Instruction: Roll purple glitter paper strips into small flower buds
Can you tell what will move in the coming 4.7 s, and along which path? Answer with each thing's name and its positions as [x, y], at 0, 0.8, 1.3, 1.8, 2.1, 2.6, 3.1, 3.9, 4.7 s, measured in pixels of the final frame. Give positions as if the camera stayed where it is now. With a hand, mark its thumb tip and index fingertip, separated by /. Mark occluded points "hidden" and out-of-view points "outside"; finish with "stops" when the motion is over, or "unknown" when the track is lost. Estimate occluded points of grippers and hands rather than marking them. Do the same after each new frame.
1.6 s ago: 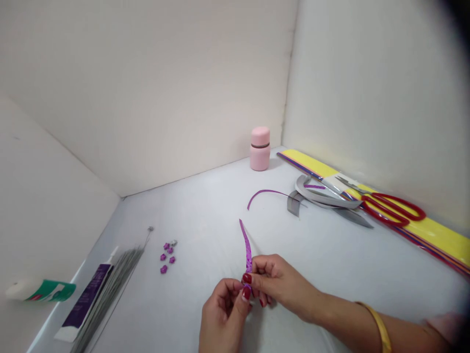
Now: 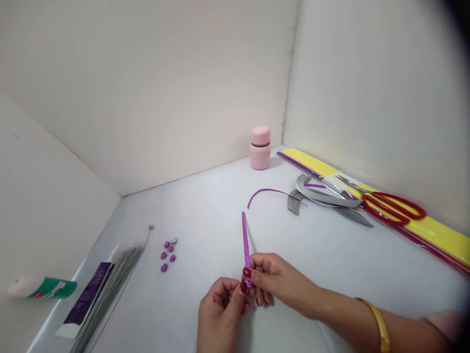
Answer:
purple glitter paper strip: [248, 261] [249, 263] [248, 263] [247, 263] [248, 263] [243, 262] [241, 264] [238, 266] [226, 265]
left hand: [248, 282]/[246, 295] [246, 282]/[249, 296] [242, 283]/[246, 294] [241, 287]/[247, 299] [244, 284]/[246, 296] [239, 281]/[243, 291] [240, 279]/[243, 293] [244, 280]/[246, 290] [240, 284]/[247, 305]

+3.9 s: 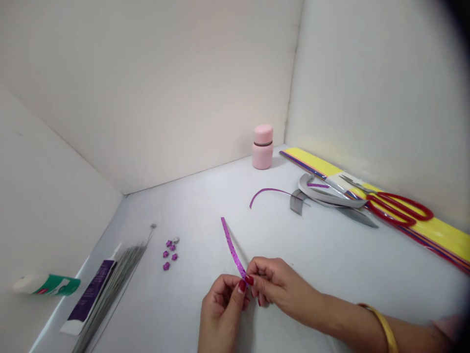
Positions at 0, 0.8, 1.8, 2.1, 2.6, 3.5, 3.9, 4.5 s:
purple glitter paper strip: [239, 266] [228, 264] [242, 280] [233, 288] [243, 284] [245, 292] [234, 294] [231, 274]
left hand: [245, 280]/[247, 290] [242, 284]/[249, 305] [240, 278]/[241, 293] [244, 283]/[245, 286] [243, 279]/[243, 293] [244, 278]/[244, 303] [243, 283]/[247, 299] [243, 281]/[243, 288]
right hand: [248, 280]/[253, 290] [245, 270]/[251, 279] [244, 279]/[250, 292] [244, 281]/[251, 290] [247, 289]/[252, 301] [242, 286]/[250, 297] [244, 280]/[252, 295] [243, 285]/[249, 293]

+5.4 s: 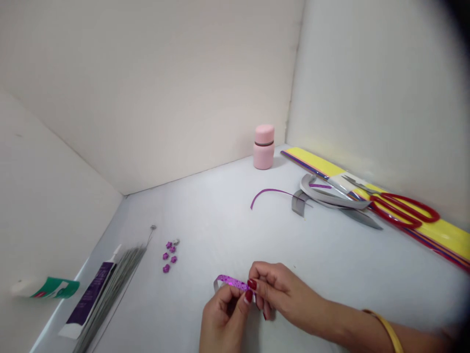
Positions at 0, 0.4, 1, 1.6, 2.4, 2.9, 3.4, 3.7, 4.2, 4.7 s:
purple glitter paper strip: [234, 282] [233, 282] [237, 280] [239, 276] [240, 271] [240, 273] [241, 270] stops
left hand: [252, 290]/[255, 307] [246, 287]/[248, 306] [254, 291]/[253, 298] [248, 284]/[250, 305] [244, 283]/[245, 293] stops
right hand: [247, 281]/[256, 296] [246, 280]/[254, 295] [248, 277]/[255, 293] [245, 282]/[253, 299] [245, 281]/[251, 293] [245, 283]/[249, 296] [244, 287]/[252, 295] [245, 291]/[252, 300] [246, 283]/[252, 297] [248, 289]/[251, 299]

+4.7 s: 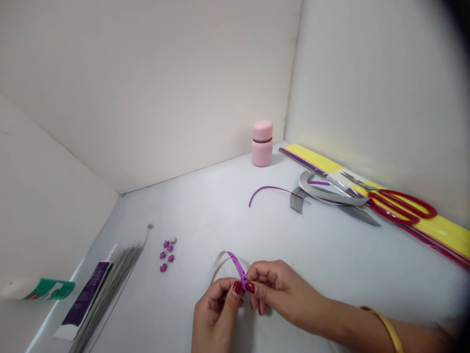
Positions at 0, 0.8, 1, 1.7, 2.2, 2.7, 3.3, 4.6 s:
purple glitter paper strip: [239, 269] [250, 288] [248, 288] [241, 281] [239, 279] [239, 280] [240, 282] [242, 288]
left hand: [244, 285]/[245, 291] [251, 293]/[249, 303] [249, 292]/[247, 296] [243, 291]/[243, 290] [244, 288]/[245, 289] [245, 290]/[244, 287] [247, 290]/[244, 288] [240, 282]/[244, 290]
right hand: [245, 289]/[249, 298] [256, 287]/[243, 293] [252, 291]/[242, 297] [244, 293]/[248, 305] [245, 293]/[244, 306] [244, 294]/[241, 304] [244, 289]/[246, 308] [243, 293]/[245, 304]

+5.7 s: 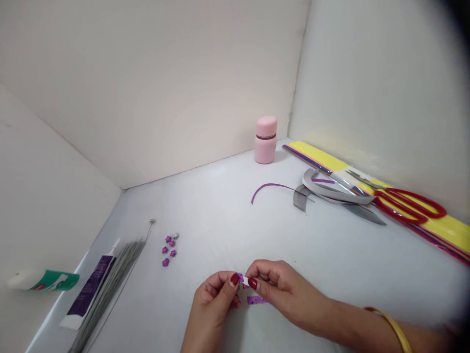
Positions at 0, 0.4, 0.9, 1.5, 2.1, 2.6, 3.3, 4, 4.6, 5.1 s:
purple glitter paper strip: [245, 281] [245, 282] [247, 282] [250, 284] [246, 287] [245, 282] [245, 283] [263, 309] [267, 304] [264, 308]
left hand: [242, 276]/[243, 287] [244, 278]/[244, 288] [244, 278]/[245, 290] [243, 278]/[243, 278] [242, 279]/[242, 281] [236, 273]/[246, 273] [244, 278]/[244, 288] [237, 290]/[249, 286] [245, 282]/[248, 282] [244, 278]/[248, 287]
right hand: [247, 281]/[247, 296] [245, 282]/[249, 295] [245, 292]/[253, 306] [246, 292]/[248, 305] [244, 296]/[256, 315] [247, 287]/[253, 307] [244, 289]/[253, 307] [247, 285]/[254, 313] [246, 279]/[253, 307] [245, 285]/[255, 313]

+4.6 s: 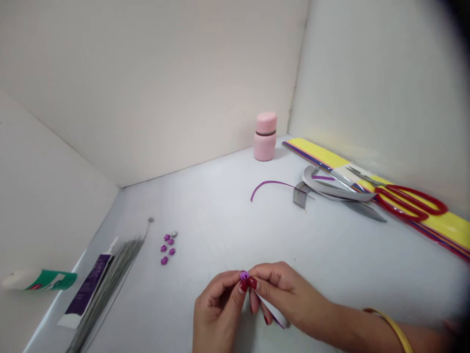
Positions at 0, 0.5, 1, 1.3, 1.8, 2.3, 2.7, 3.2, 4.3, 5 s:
purple glitter paper strip: [266, 303] [263, 306] [261, 309] [260, 309] [257, 312] [258, 311] [255, 313] [254, 310] [244, 279] [265, 308]
left hand: [244, 281]/[247, 281] [243, 276]/[247, 285] [245, 278]/[246, 283] [243, 281]/[243, 283] [245, 280]/[245, 283] [243, 286]/[247, 283] [239, 290]/[253, 280] [244, 280]/[246, 285] [241, 276]/[244, 285] [234, 288]/[244, 284]
right hand: [245, 278]/[252, 306] [244, 284]/[255, 311] [244, 287]/[256, 314] [244, 283]/[250, 303] [242, 290]/[257, 309] [244, 282]/[251, 301] [244, 286]/[246, 298] stops

